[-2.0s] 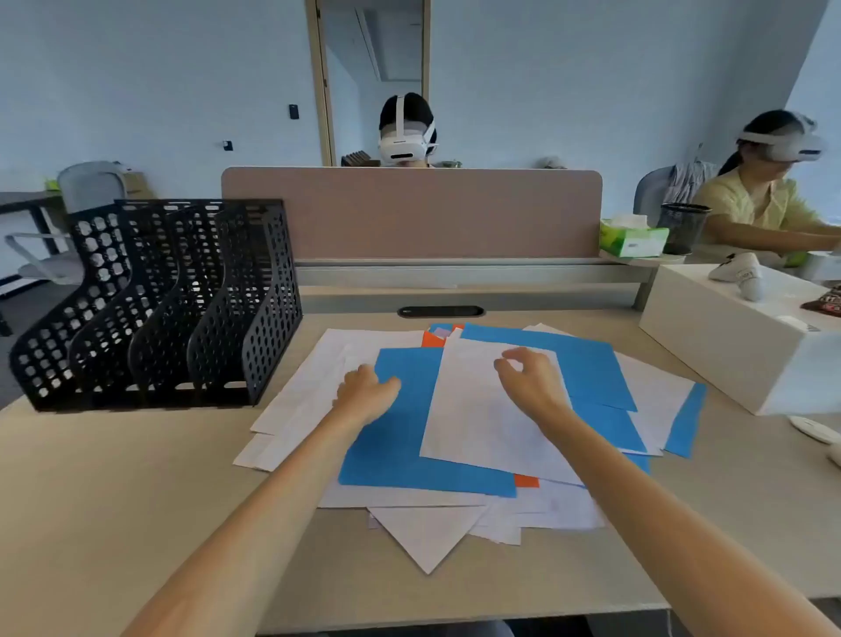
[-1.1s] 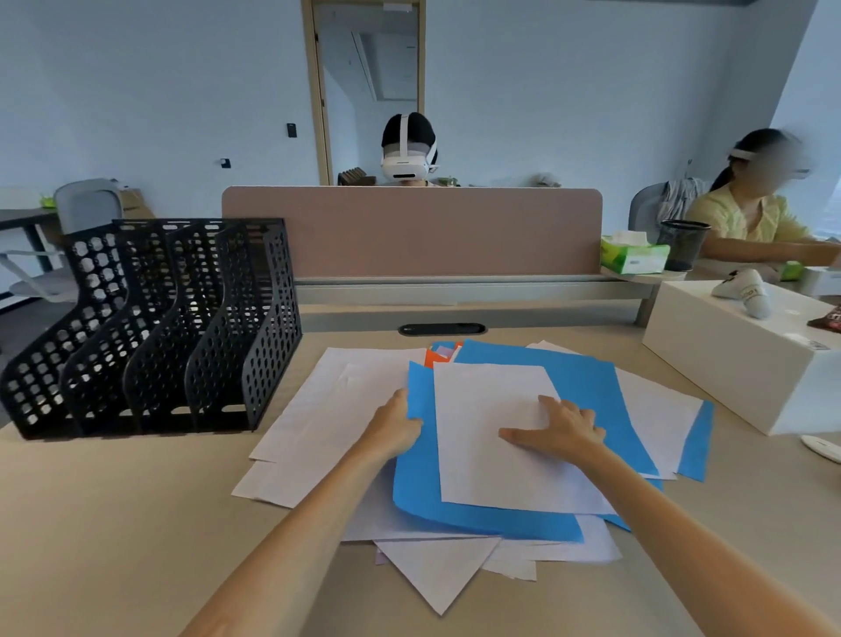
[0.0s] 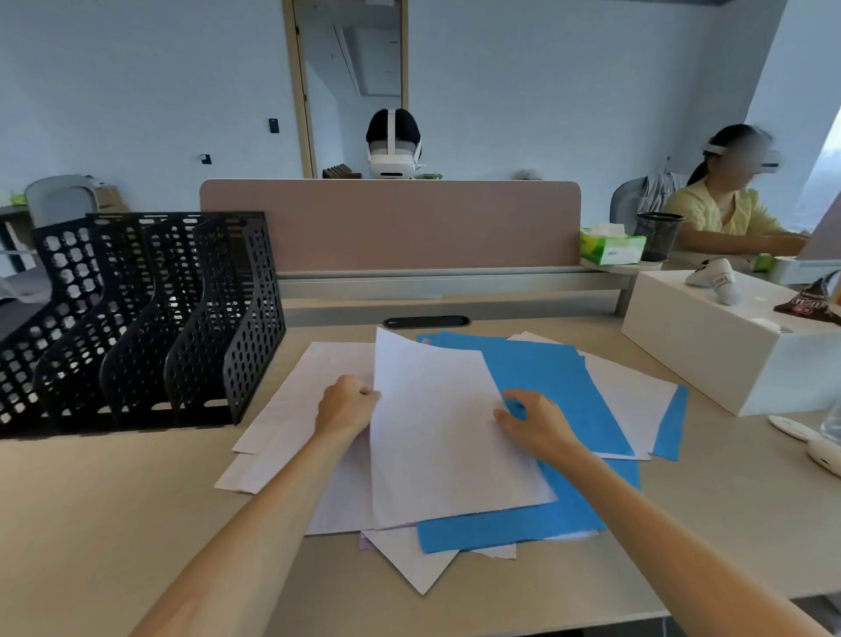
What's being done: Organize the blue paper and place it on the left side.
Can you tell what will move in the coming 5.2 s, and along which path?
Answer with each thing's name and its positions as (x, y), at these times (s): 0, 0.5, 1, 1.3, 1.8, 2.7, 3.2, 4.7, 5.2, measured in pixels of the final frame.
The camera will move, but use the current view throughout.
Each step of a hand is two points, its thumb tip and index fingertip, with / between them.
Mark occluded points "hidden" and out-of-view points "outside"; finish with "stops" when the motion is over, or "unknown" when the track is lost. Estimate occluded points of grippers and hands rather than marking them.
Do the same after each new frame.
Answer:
stack of blue paper: (572, 440) (501, 430) (532, 416) (532, 423) (530, 417) (548, 432) (532, 404) (566, 319) (554, 342)
stack of white paper: (440, 433) (362, 441) (343, 422) stops
left hand: (375, 395)/(369, 411) (360, 408)/(347, 371) (463, 406)/(453, 395) (468, 362)/(432, 348) (446, 339)/(451, 314) (461, 407)/(455, 397) (498, 434)/(497, 422) (513, 293)/(498, 282) (520, 349)/(517, 345)
right hand: (497, 410)/(504, 392) (502, 403)/(524, 382) (558, 403)/(583, 398) (573, 400)/(600, 391) (556, 383)/(592, 373) (613, 424)/(631, 415) (585, 413)/(591, 402) (626, 325)/(641, 304) (620, 378)/(618, 354)

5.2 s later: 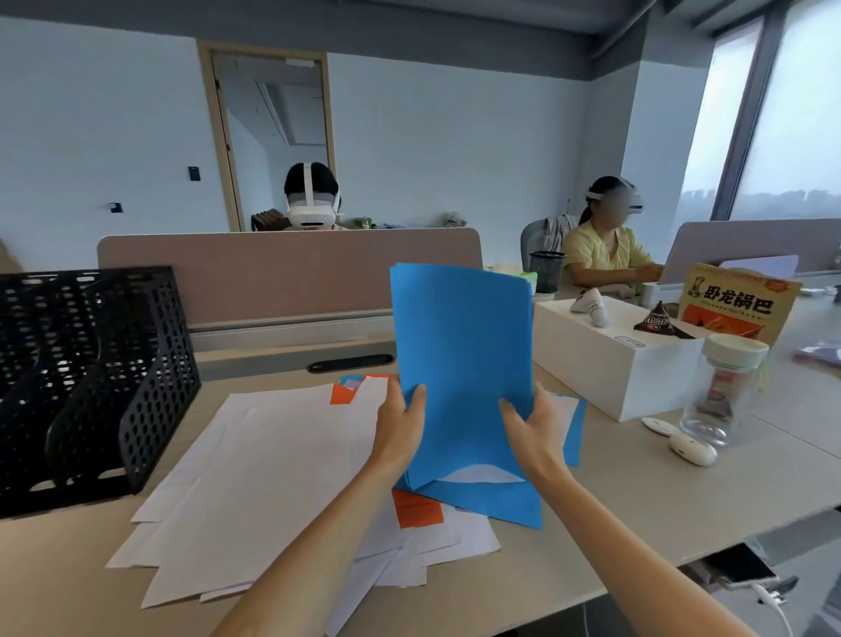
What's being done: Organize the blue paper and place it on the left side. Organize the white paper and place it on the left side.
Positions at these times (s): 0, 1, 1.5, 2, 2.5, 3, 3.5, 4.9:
stack of blue paper: (464, 372) (1, 607) outside outside outside stops
stack of white paper: (263, 479) (263, 479) (263, 479) (263, 479) (263, 479) (299, 478) (334, 475) (258, 446)
left hand: (422, 382)/(420, 378) outside outside outside (98, 522)/(115, 499) (248, 466)/(245, 448) (226, 463)/(211, 444) (196, 438)/(205, 423)
right hand: (507, 399)/(502, 378) outside outside outside (140, 494)/(127, 476) (335, 448)/(341, 418) (383, 426)/(391, 400) (341, 442)/(354, 457)

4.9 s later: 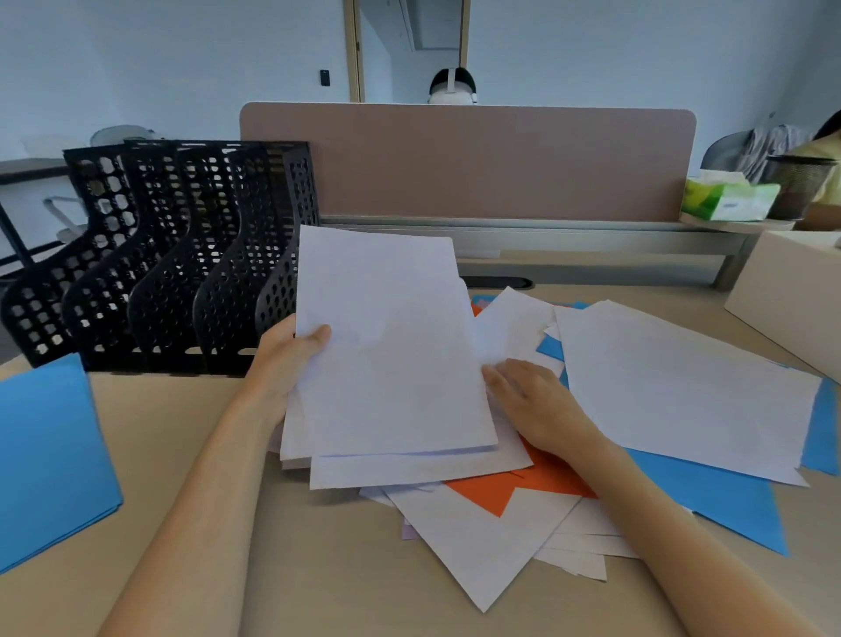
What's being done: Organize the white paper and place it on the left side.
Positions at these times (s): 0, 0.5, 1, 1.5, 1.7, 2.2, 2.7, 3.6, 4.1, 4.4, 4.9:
stack of white paper: (390, 352) (401, 332) (453, 380) (478, 383) (457, 392) (419, 399) (427, 390) (414, 384) (421, 390) (439, 311) (437, 291)
left hand: (328, 330)/(338, 316) (330, 332)/(336, 318) (361, 338)/(367, 332) (354, 369)/(326, 353) (346, 368)/(329, 349) (350, 372)/(344, 373) (370, 376)/(373, 379) (348, 369)/(358, 359) (378, 369)/(383, 340) (366, 313)/(371, 288) (356, 266)/(345, 245)
right hand: (488, 367)/(495, 388) (504, 326)/(471, 350) (512, 362)/(512, 348) (546, 359)/(549, 333) (518, 364)/(529, 331) (479, 373)/(485, 347) (478, 347)/(497, 323) (474, 359)/(472, 366) (450, 396)/(452, 366) (485, 333)/(499, 317) (498, 284)/(524, 260)

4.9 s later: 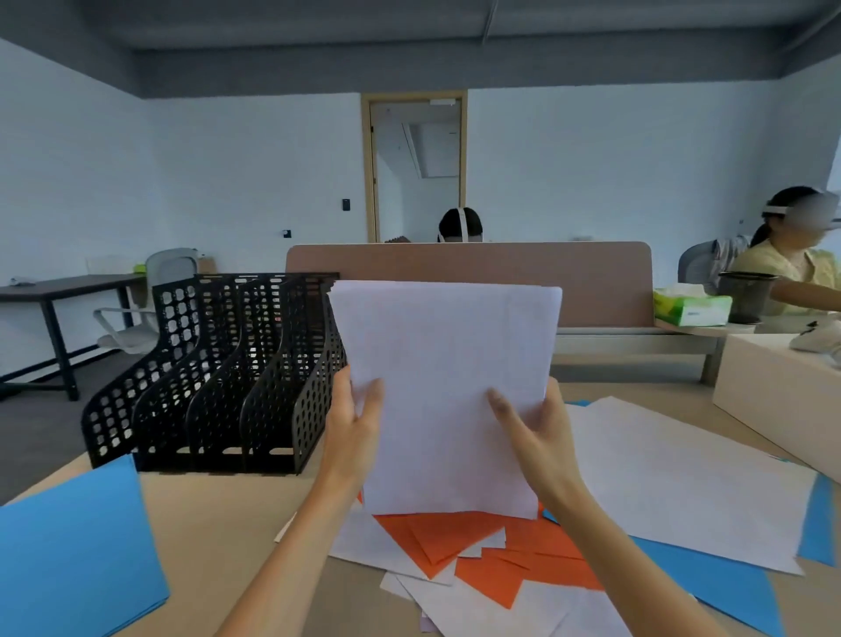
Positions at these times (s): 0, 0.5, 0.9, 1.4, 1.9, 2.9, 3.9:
stack of white paper: (447, 394) (427, 385) (230, 498) (107, 593) (121, 578) (185, 553) (185, 553)
stack of white paper: (690, 479) (690, 479) (690, 479) (690, 479) (690, 479) (690, 479) (617, 492)
left hand: (383, 378)/(375, 362) (351, 404)/(359, 418) (104, 501)/(131, 465) outside outside (524, 447)/(529, 438) (516, 467)/(508, 421)
right hand: (494, 391)/(514, 371) (479, 414)/(483, 402) (296, 477)/(290, 462) (163, 543)/(181, 496) (193, 517)/(184, 490) (572, 456)/(557, 438) (660, 477)/(667, 488)

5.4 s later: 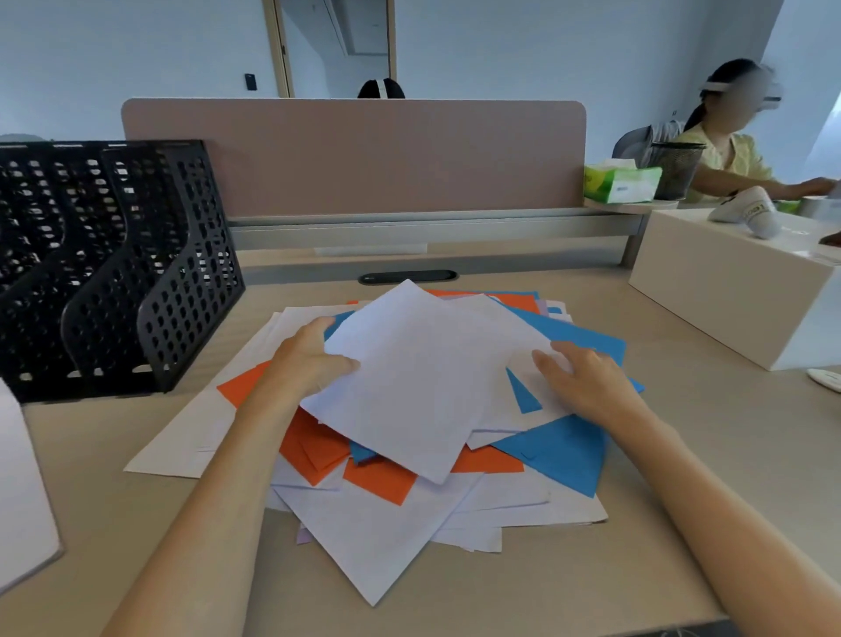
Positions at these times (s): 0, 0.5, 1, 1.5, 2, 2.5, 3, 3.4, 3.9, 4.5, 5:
stack of white paper: (420, 370) (457, 370) (461, 362) (471, 354) (473, 358) (435, 364) (513, 363) (547, 330) (601, 276) (587, 263) (199, 327)
stack of blue paper: (559, 440) (559, 440) (559, 440) (361, 344) (338, 358) (311, 345) (356, 354) (405, 391) stops
left hand: (357, 360)/(334, 320) (398, 349)/(374, 323) (402, 370)/(392, 331) (393, 352)/(384, 327) (351, 365)/(344, 337) (353, 351)/(363, 342) (351, 356)/(366, 336) (439, 331)/(429, 315) (521, 241)/(512, 252) (504, 281)/(505, 290) (28, 343)/(63, 347)
right hand: (540, 350)/(548, 353) (529, 349)/(533, 336) (517, 342)/(534, 320) (531, 347)/(542, 315) (530, 335)/(525, 331) (488, 336)/(485, 337) (570, 348)/(565, 345) (619, 342)/(621, 326) (680, 297)/(711, 269) (668, 312)/(661, 311) (284, 332)/(292, 302)

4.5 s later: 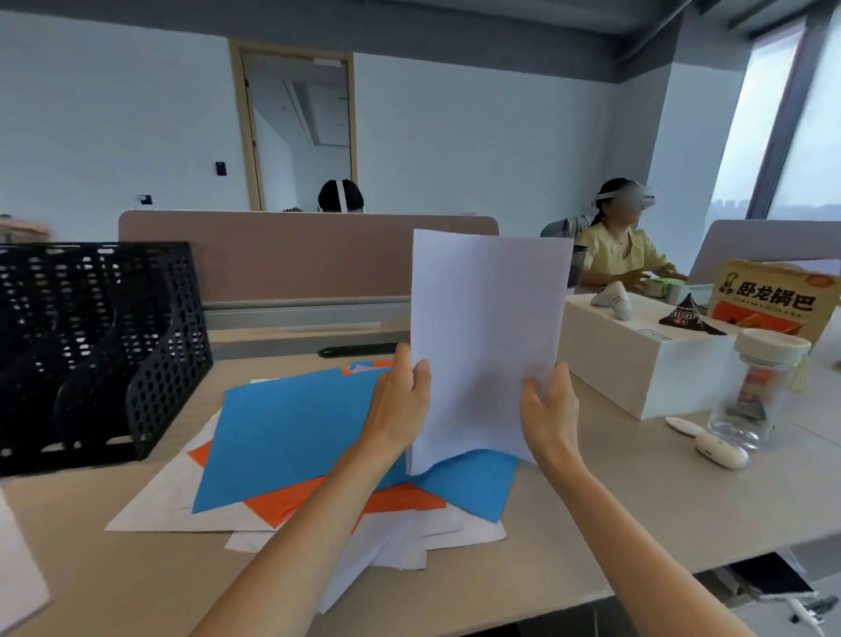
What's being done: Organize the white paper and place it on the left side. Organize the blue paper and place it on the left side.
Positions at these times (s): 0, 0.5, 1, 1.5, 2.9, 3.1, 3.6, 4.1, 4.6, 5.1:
stack of white paper: (484, 344) (163, 410) outside outside (17, 547) stops
stack of blue paper: (328, 433) (328, 433) (328, 433) (328, 433) (334, 423) (353, 425) (359, 422) (383, 426) (399, 424) (393, 422)
left hand: (421, 360)/(423, 366) (53, 420)/(76, 422) outside outside (325, 422)/(311, 409) (345, 421)/(333, 408) (331, 406)/(335, 395) (346, 432)/(328, 398) (347, 431)/(342, 423) (345, 398)/(330, 392)
right hand: (534, 379)/(530, 378) (254, 404)/(261, 380) outside outside (398, 403)/(394, 399) (401, 407)/(413, 429) (408, 412)/(420, 409) (433, 414)/(445, 411) (469, 416)/(480, 415) (460, 412)/(468, 411)

